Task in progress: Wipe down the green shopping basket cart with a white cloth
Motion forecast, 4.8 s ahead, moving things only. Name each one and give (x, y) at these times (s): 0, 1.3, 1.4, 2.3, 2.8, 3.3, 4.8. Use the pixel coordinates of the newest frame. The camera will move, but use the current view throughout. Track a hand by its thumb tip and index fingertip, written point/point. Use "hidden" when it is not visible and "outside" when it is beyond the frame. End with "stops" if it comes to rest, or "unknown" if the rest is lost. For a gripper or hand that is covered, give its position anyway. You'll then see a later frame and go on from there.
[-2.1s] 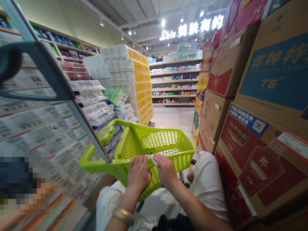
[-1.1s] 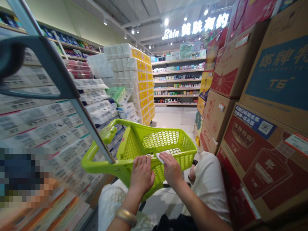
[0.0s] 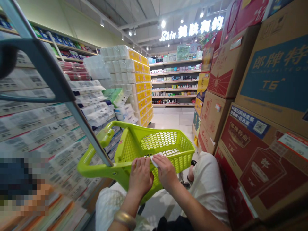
white cloth: (154, 160) (155, 160) (160, 158) (161, 158) (166, 157) (169, 156) (163, 158)
right hand: (160, 165)/(151, 158) (163, 165)/(152, 159) (166, 163)/(157, 156) (166, 162)/(158, 156) (171, 161)/(162, 154) (173, 160)/(165, 154) (169, 165)/(160, 156)

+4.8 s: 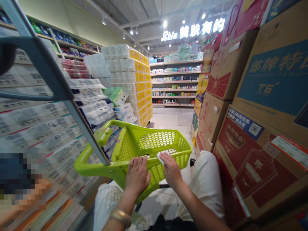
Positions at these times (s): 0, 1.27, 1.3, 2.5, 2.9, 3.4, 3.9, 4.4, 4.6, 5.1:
white cloth: (160, 158) (156, 159) (154, 160) (161, 156) (160, 157) (166, 156) (162, 156) (166, 155) (155, 159) (159, 158)
right hand: (166, 164)/(157, 156) (163, 164)/(154, 156) (161, 165)/(152, 157) (166, 161)/(158, 154) (166, 162)/(157, 155) (170, 159)/(162, 153) (169, 162)/(160, 154) (170, 160)/(162, 153) (163, 164)/(153, 157) (166, 163)/(157, 156)

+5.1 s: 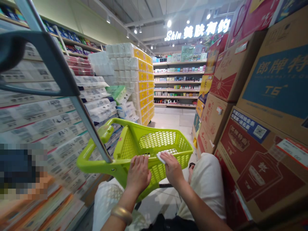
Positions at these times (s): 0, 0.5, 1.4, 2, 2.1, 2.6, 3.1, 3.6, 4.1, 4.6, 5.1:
green shopping basket cart: (145, 148) (145, 148) (144, 148) (144, 148) (144, 148) (142, 149) (141, 150) (141, 150) (139, 150) (137, 151) (137, 152)
left hand: (148, 169)/(148, 158) (147, 169)/(148, 157) (147, 169)/(148, 157) (155, 166)/(155, 153) (156, 167)/(156, 152) (153, 169)/(154, 157) (151, 172)/(154, 159) (149, 172)/(152, 160) (147, 170)/(149, 160) stops

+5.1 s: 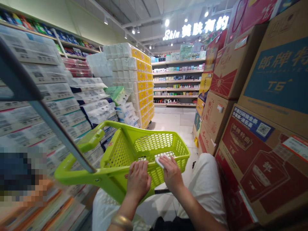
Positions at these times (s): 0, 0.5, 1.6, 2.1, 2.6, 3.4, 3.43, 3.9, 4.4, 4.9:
green shopping basket cart: (137, 153) (137, 153) (137, 154) (139, 154) (140, 154) (143, 151) stops
white cloth: (159, 162) (159, 161) (165, 159) (165, 159) (169, 158) (180, 157) (179, 157) (180, 165) (174, 175) (168, 175)
left hand: (146, 174)/(148, 163) (146, 174)/(149, 163) (147, 174)/(149, 163) (150, 175)/(153, 163) (150, 175)/(152, 163) (148, 171)/(150, 160) (147, 171)/(149, 160) (144, 168)/(144, 164) (141, 167)/(140, 164) (152, 178)/(155, 165)
right hand: (166, 168)/(157, 160) (167, 167)/(158, 160) (171, 165)/(162, 157) (172, 164)/(163, 157) (174, 163)/(166, 157) (185, 163)/(177, 155) (184, 163)/(176, 156) (186, 171)/(176, 163) (181, 179)/(169, 174) (175, 179)/(163, 174)

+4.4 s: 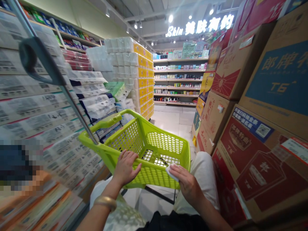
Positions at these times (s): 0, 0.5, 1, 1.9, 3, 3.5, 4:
white cloth: (172, 172) (166, 172) (166, 172) (159, 171) (171, 175) (164, 171) (161, 171)
left hand: (140, 163)/(139, 160) (150, 174)/(154, 161) (150, 176)/(155, 163) (150, 176)/(154, 166) (153, 177)/(158, 165) (150, 174)/(155, 164) (149, 170)/(154, 162)
right hand: (178, 176)/(168, 170) (173, 176)/(162, 171) (174, 175)/(163, 172) (167, 173)/(156, 173) (180, 179)/(167, 175) (172, 174)/(160, 173) (167, 174)/(156, 172)

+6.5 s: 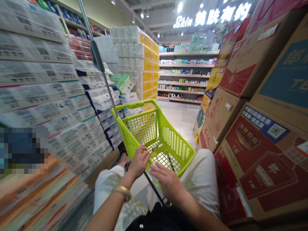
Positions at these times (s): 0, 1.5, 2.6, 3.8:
right hand: (158, 178)/(149, 174) (160, 180)/(150, 177) (163, 182)/(151, 179) (158, 177)/(148, 174)

